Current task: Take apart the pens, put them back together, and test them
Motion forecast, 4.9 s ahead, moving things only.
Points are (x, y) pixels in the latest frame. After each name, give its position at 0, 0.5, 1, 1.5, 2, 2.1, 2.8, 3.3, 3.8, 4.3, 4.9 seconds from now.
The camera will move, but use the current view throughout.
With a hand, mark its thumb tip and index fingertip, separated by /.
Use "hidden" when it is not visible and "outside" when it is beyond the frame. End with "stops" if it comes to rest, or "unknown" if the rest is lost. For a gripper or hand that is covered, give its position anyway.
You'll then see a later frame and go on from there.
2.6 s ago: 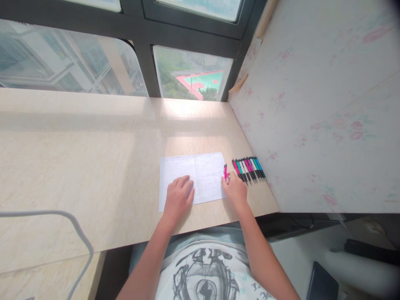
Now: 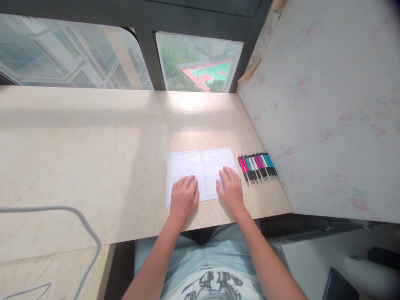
bunch of colored pens: (259, 166) (259, 166) (259, 166) (259, 166) (259, 166) (259, 166) (259, 166) (257, 161) (256, 162) (257, 161) (243, 162)
left hand: (196, 189)/(200, 183) (196, 188)/(200, 184) (192, 193)/(195, 186) (190, 194)/(192, 185) unknown
right hand: (220, 181)/(219, 172) (220, 181)/(219, 172) (228, 184)/(223, 176) (225, 187)/(222, 179) (225, 187)/(222, 179) (225, 187)/(222, 179) (227, 186)/(224, 176) (243, 166)/(258, 156) (243, 165)/(266, 156) (251, 164)/(266, 160) (234, 162)/(236, 165)

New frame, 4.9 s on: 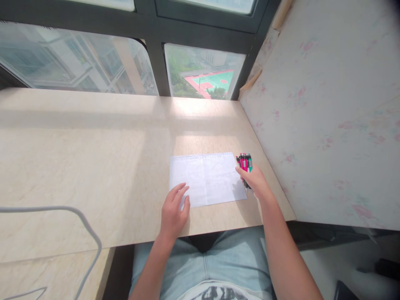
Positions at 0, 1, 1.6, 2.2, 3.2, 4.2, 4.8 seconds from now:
bunch of colored pens: (246, 166) (159, 171) (156, 167) (144, 169) (147, 174) (149, 171) (153, 172)
purple pen: hidden hidden hidden (136, 159) (148, 146) (148, 146) (152, 146)
green pen (barrel): hidden hidden hidden hidden (162, 197) (157, 175) (149, 184)
black pen grip with tip: hidden hidden hidden hidden (168, 206) (167, 181) (142, 193)
left hand: (188, 197)/(190, 188) (164, 176)/(160, 169) (152, 174)/(150, 163) (147, 177)/(145, 167) (138, 182)/(135, 174) (134, 178)/(139, 171) (144, 153)/(149, 144)
right hand: (237, 166)/(238, 169) (165, 169)/(168, 165) (162, 165)/(166, 155) (146, 170)/(152, 154) (177, 196)/(178, 196) (169, 186)/(170, 187) (166, 178)/(160, 170)

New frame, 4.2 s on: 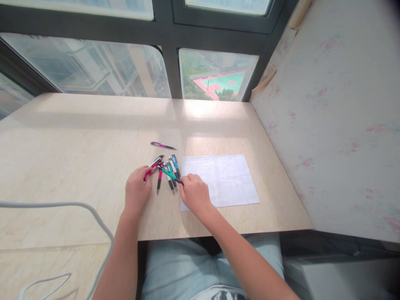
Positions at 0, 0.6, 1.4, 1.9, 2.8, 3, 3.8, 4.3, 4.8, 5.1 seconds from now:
purple pen: (163, 146) (166, 146) (162, 161) (161, 172) stops
green pen (barrel): (170, 174) (163, 183) (165, 174) (164, 181) (188, 183) (216, 195) (224, 202) (222, 202) stops
black pen grip with tip: (179, 181) (156, 192) (168, 182) (174, 177) (195, 175) (225, 188) (233, 197) stops
left hand: (149, 176)/(153, 170) (158, 153)/(162, 144) (159, 163)/(161, 162) (145, 184)/(147, 177) (184, 192)/(187, 186) (212, 201)/(218, 194) (221, 210)/(224, 202) (211, 203)/(216, 215) (216, 206)/(215, 202) (215, 203)/(215, 209)
right hand: (182, 185)/(182, 187) (179, 177)/(173, 170) (176, 173)/(171, 171) (219, 189)/(213, 180) (232, 194)/(227, 188) (234, 186)/(224, 185) (242, 189)/(232, 196) (239, 193)/(228, 198) stops

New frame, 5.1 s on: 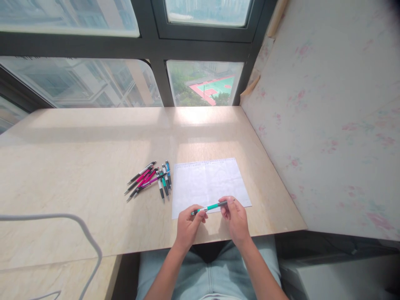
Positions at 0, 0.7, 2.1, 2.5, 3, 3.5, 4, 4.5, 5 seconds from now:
green pen (barrel): (210, 208) (210, 206) (202, 204) (202, 205) (203, 206) (201, 202) (201, 203) (199, 204) (196, 204)
left hand: (205, 210)/(206, 216) (205, 208)/(206, 215) (199, 204)/(199, 205) (197, 202)/(198, 207) (209, 209)/(207, 204) (207, 206)/(205, 198) (208, 206)/(206, 201) (207, 205)/(205, 197) (205, 202)/(203, 199)
right hand: (230, 198)/(219, 202) (229, 198)/(220, 202) (221, 205)/(222, 202) (222, 205)/(219, 204) (227, 197)/(226, 215) (223, 203)/(221, 206) (223, 203)/(222, 205) stops

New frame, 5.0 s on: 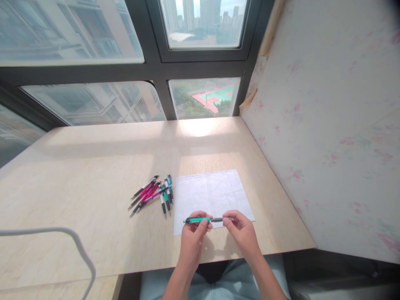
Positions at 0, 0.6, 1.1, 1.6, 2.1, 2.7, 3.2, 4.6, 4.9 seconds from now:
black pen grip with tip: (219, 219) (224, 214) (224, 208) (228, 188) stops
left hand: (207, 219)/(204, 215) (202, 218)/(202, 216) (202, 217)/(201, 214) (198, 217)/(196, 214) stops
right hand: (224, 218)/(222, 219) (231, 213)/(230, 210) (232, 208)/(231, 204) (234, 193)/(232, 190) (231, 193)/(232, 193) (230, 194)/(232, 192) (231, 193)/(231, 194) (230, 191)/(232, 192) (229, 191)/(231, 191)

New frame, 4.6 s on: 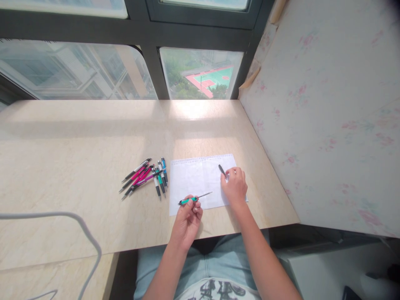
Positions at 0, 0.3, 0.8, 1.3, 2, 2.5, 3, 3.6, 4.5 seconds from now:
green pen (barrel): (189, 200) (189, 200) (189, 201) (191, 201) (184, 201) (187, 200) (176, 197) (180, 198) (184, 199)
thin ink refill: (204, 194) (204, 194) (207, 198) (209, 201) (203, 199) (204, 200) (213, 193) (218, 185) (216, 178)
left hand: (194, 201)/(191, 197) (193, 201)/(191, 198) (198, 201)/(195, 198) (201, 203)/(198, 199) (193, 201)/(191, 198) (196, 200)/(195, 196) (185, 197)/(183, 194) (190, 198)/(188, 195) (193, 200)/(192, 197)
right hand: (225, 175)/(226, 176) (224, 175)/(226, 175) (214, 199)/(211, 200) (216, 202)/(214, 205) (221, 174)/(217, 173) (208, 203)/(205, 203) (223, 196)/(221, 198) (226, 193)/(224, 192) (213, 195)/(210, 196)

